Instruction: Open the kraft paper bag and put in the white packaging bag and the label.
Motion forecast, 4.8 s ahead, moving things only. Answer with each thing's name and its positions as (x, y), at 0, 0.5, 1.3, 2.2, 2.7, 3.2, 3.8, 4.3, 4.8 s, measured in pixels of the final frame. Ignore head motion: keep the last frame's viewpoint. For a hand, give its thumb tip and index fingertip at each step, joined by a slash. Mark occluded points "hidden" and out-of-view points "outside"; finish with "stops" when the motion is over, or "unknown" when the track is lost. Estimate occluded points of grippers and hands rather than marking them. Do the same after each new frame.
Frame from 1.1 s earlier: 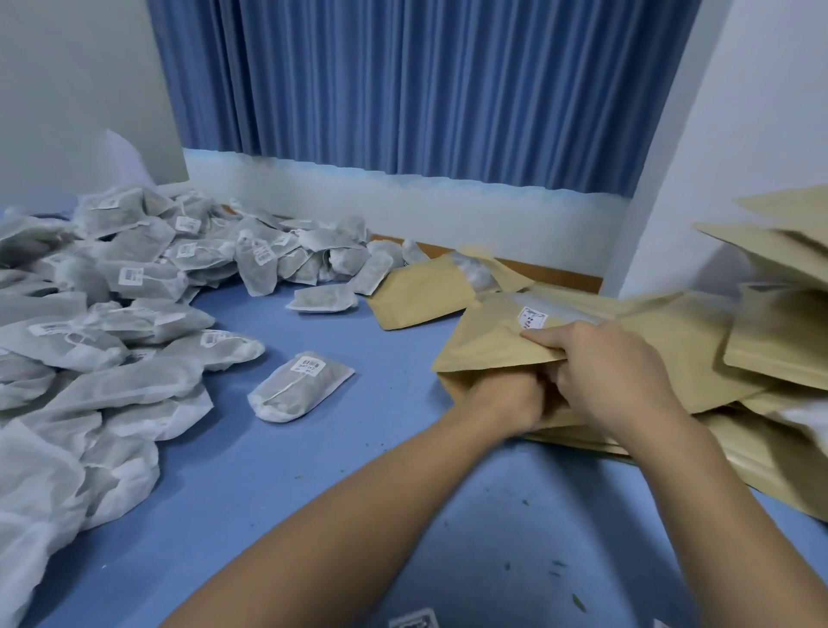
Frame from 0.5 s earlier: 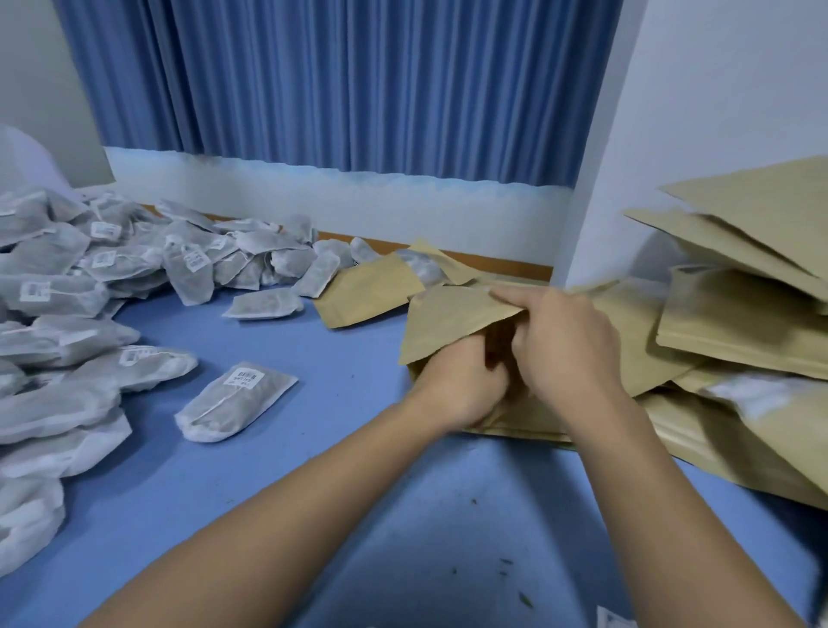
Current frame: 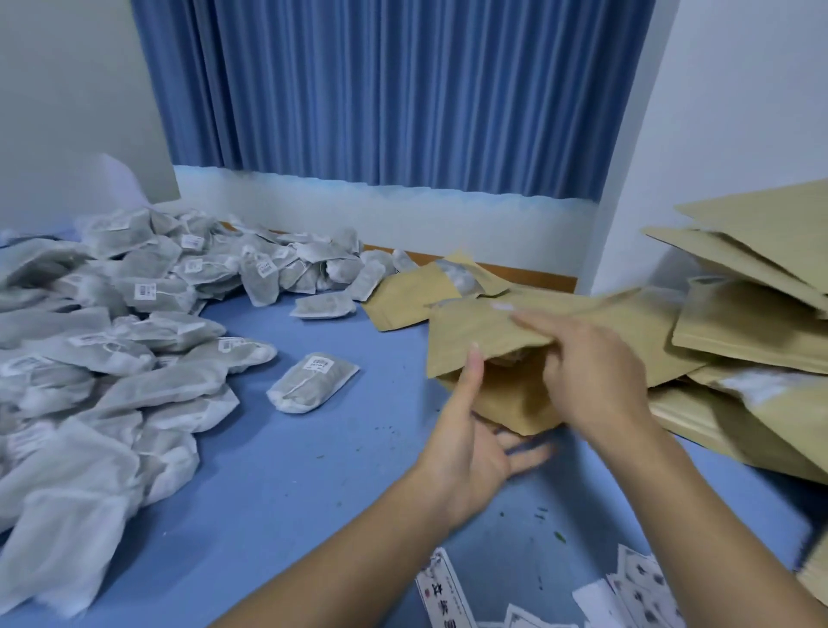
labeled kraft paper pouch: (498, 339) (522, 400) (524, 400) (565, 396) (552, 308) (546, 373) (538, 372) (538, 378) (669, 379)
left hand: (480, 341)/(527, 364) (532, 430)/(529, 430) (552, 440)/(547, 442) (497, 391)/(513, 401) (487, 353)/(497, 363) (498, 408)/(502, 422) (497, 403)/(492, 411) (447, 387)/(482, 416) (567, 415)/(553, 367)
right hand: (555, 350)/(509, 312) (605, 446)/(594, 454) (603, 446)/(599, 449) (628, 421)/(628, 431) (600, 369)/(610, 368) (507, 412)/(514, 419) (545, 403)/(544, 409) (600, 404)/(586, 398) (741, 441)/(774, 428)

